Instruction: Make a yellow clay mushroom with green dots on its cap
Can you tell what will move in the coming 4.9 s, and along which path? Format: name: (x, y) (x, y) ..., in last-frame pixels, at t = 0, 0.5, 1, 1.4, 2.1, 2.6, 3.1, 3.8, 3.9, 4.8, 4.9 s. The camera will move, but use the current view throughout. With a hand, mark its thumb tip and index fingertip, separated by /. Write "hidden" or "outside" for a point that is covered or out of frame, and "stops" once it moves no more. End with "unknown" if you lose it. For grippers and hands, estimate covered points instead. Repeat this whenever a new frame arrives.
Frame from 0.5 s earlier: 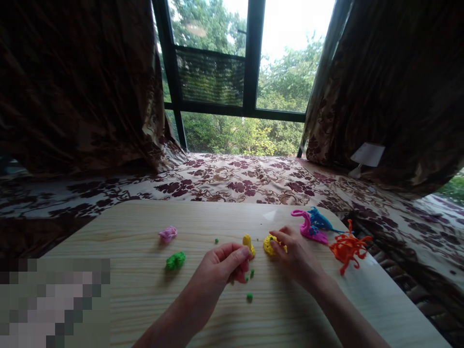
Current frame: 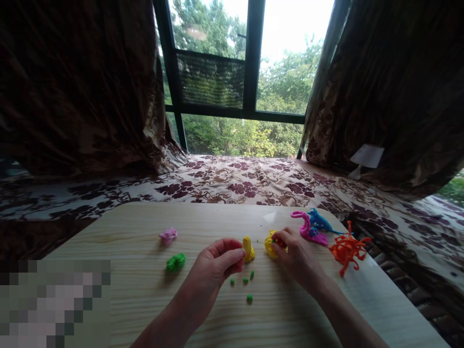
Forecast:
yellow clay mushroom cap: (270, 245) (270, 245) (270, 245) (270, 245) (270, 245) (274, 240) (259, 266) (258, 269) (258, 269) (247, 260) (240, 256)
left hand: (244, 252)/(243, 249) (239, 244)/(239, 260) (244, 246)/(242, 267) (247, 253)/(254, 251) (247, 252)/(257, 250) (251, 257)/(256, 254) (254, 261)/(261, 262) (254, 260)/(265, 259) (255, 261)/(265, 261) (244, 248)/(253, 248) (238, 244)/(247, 244)
right hand: (278, 244)/(274, 242) (281, 239)/(273, 232) (254, 264)/(249, 256) (257, 261)/(252, 252) (274, 240)/(271, 240) (278, 249)/(278, 255) (272, 261)/(269, 263) (268, 260)/(262, 262) (268, 260)/(263, 262) (271, 259)/(260, 257) (266, 273)/(255, 278)

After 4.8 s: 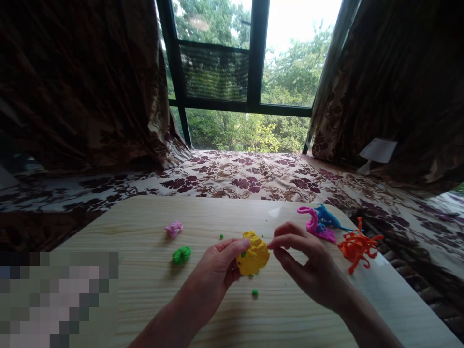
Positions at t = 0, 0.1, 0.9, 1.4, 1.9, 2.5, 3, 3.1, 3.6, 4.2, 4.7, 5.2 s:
yellow clay mushroom cap: (253, 255) (246, 251) (254, 252) (255, 256) (251, 254) (253, 255) (248, 252) (249, 252) (254, 256) (253, 265) (253, 270) (239, 251)
small green clay dot: (254, 293) (254, 293) (252, 243) (255, 250) (249, 243) hidden hidden hidden hidden (252, 255) (246, 251) (241, 248)
small green clay dot: (258, 270) (258, 270) (258, 270) (258, 270) (258, 270) (258, 270) (258, 270) (259, 268) (266, 239) (262, 251) (254, 245) (248, 241)
left hand: (249, 243)/(259, 242) (244, 238)/(252, 238) (247, 241)/(259, 243) (253, 246)/(265, 248) (250, 242)/(260, 242) (253, 246)/(262, 244) (249, 245)/(255, 239) (249, 245)/(255, 238) (254, 247)/(263, 243) (253, 246)/(266, 250) (258, 251)/(269, 250) (239, 234)/(244, 237)
right hand: (279, 255)/(266, 252) (272, 268)/(262, 274) (271, 252)/(262, 248) (268, 258)/(257, 252) (270, 259)/(252, 249) (272, 253)/(259, 246) (266, 269)/(257, 271) (264, 271)/(257, 275) (274, 248)/(266, 243) (270, 255)/(260, 253) (265, 255)/(263, 260) (269, 251)/(262, 253)

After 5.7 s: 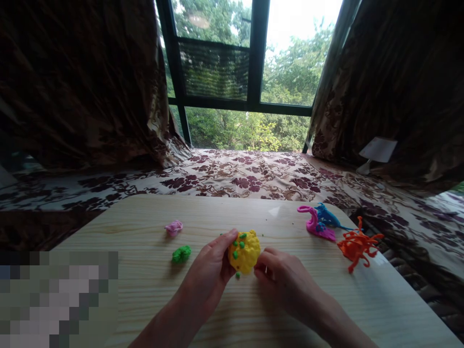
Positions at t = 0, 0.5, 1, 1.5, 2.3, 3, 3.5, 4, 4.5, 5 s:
yellow clay mushroom cap: (244, 252) (254, 251) (253, 247) (250, 248) (240, 241) (244, 243) (255, 258) (251, 262) (248, 258) (218, 228)
small green clay dot: (236, 245) (251, 245) hidden hidden hidden hidden hidden hidden hidden hidden
small green clay dot: (243, 236) (253, 233) (248, 235) (244, 237) (233, 230) hidden hidden hidden hidden hidden
small green clay dot: (256, 260) (261, 245) (261, 247) hidden hidden hidden hidden hidden hidden hidden
small green clay dot: (238, 276) (238, 276) (238, 276) (238, 276) (238, 276) (240, 274) (262, 244) hidden hidden hidden
left hand: (239, 234)/(243, 236) (246, 238)/(256, 237) (249, 240)/(257, 239) (253, 248)/(256, 238) (243, 238)/(245, 229) (240, 236)/(244, 233) (255, 249)/(263, 246) (252, 247)/(262, 246) (250, 248)/(255, 247) (213, 219)/(215, 217)
right hand: (263, 269)/(259, 274) (269, 251)/(262, 246) (268, 252)/(263, 251) (271, 256)/(255, 250) (261, 260)/(251, 258) (249, 276)/(247, 279) (267, 251)/(261, 248) (271, 259)/(253, 249) (290, 233)/(279, 223) (248, 266)/(239, 263)

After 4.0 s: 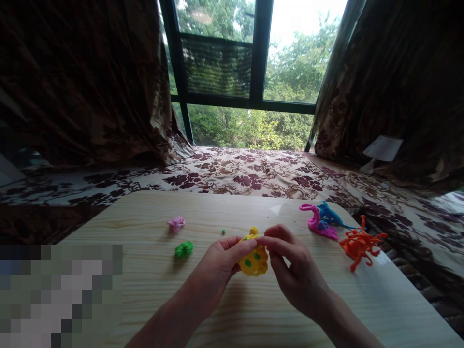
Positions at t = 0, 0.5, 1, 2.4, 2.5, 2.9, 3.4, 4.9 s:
yellow clay mushroom cap: (253, 257) (249, 253) (220, 224) (251, 252) (253, 250) (252, 251) (246, 246) (225, 230)
left hand: (253, 242)/(264, 242) (252, 244)/(257, 243) (215, 215)/(217, 213) (248, 237)/(259, 242) (249, 237)/(260, 242) (254, 245)/(262, 243) (249, 240)/(255, 232) (219, 221)/(226, 218)
right hand: (273, 254)/(255, 244) (292, 230)/(282, 219) (250, 261)/(241, 258) (268, 252)/(255, 241) (271, 253)/(254, 240) (273, 251)/(255, 241) (267, 246)/(258, 234) (233, 256)/(229, 257)

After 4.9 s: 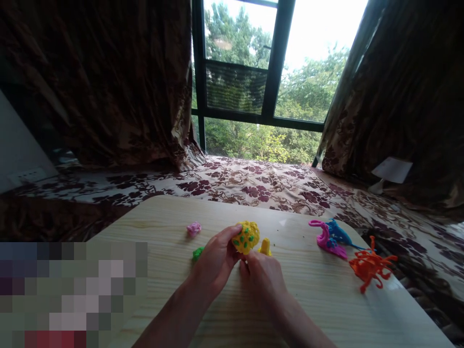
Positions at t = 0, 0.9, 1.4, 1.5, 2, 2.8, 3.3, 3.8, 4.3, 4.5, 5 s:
yellow clay mushroom cap: (246, 238) (268, 258) (268, 261) (267, 261) (268, 267) (270, 268) (271, 263) (252, 235) (266, 258) (270, 262) (269, 267)
left hand: (241, 229)/(246, 227) (267, 245)/(272, 245) (268, 248)/(273, 245) (268, 248)/(274, 244) (269, 250)/(274, 248) (271, 252)/(277, 253) (270, 250)/(280, 250) (247, 234)/(249, 227) (263, 245)/(270, 248) (269, 248)/(274, 252) (272, 253)/(278, 256)
right hand: (248, 264)/(244, 264) (285, 251)/(279, 249) (281, 252)/(277, 244) (281, 253)/(274, 253) (279, 258)/(277, 265) (281, 258)/(275, 268) (285, 250)/(279, 264) (273, 258)/(265, 257) (278, 247)/(274, 253) (280, 250)/(277, 260) (277, 255)/(275, 264)

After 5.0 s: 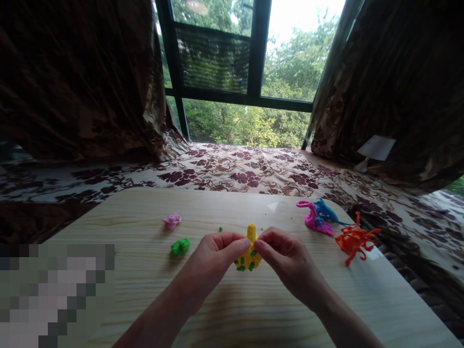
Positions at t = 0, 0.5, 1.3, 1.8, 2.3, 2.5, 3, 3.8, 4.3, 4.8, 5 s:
yellow clay mushroom cap: (249, 257) (252, 253) (249, 251) (251, 250) (248, 255) (248, 256) (210, 213) (223, 221) (251, 247) (252, 252) (251, 252)
left hand: (252, 242)/(259, 245) (250, 242)/(258, 240) (245, 240)/(252, 242) (243, 234)/(255, 233) (249, 239)/(260, 239) (250, 240)/(259, 240) (201, 207)/(206, 200) (210, 216)/(217, 211) (248, 233)/(255, 229) stops
right hand: (258, 243)/(257, 253) (262, 238)/(255, 250) (260, 242)/(255, 248) (265, 237)/(257, 243) (265, 238)/(258, 241) (266, 237)/(259, 237) (259, 245)/(252, 243) (243, 262)/(239, 269) (270, 237)/(264, 239) (265, 241)/(261, 238) (266, 241)/(262, 247)

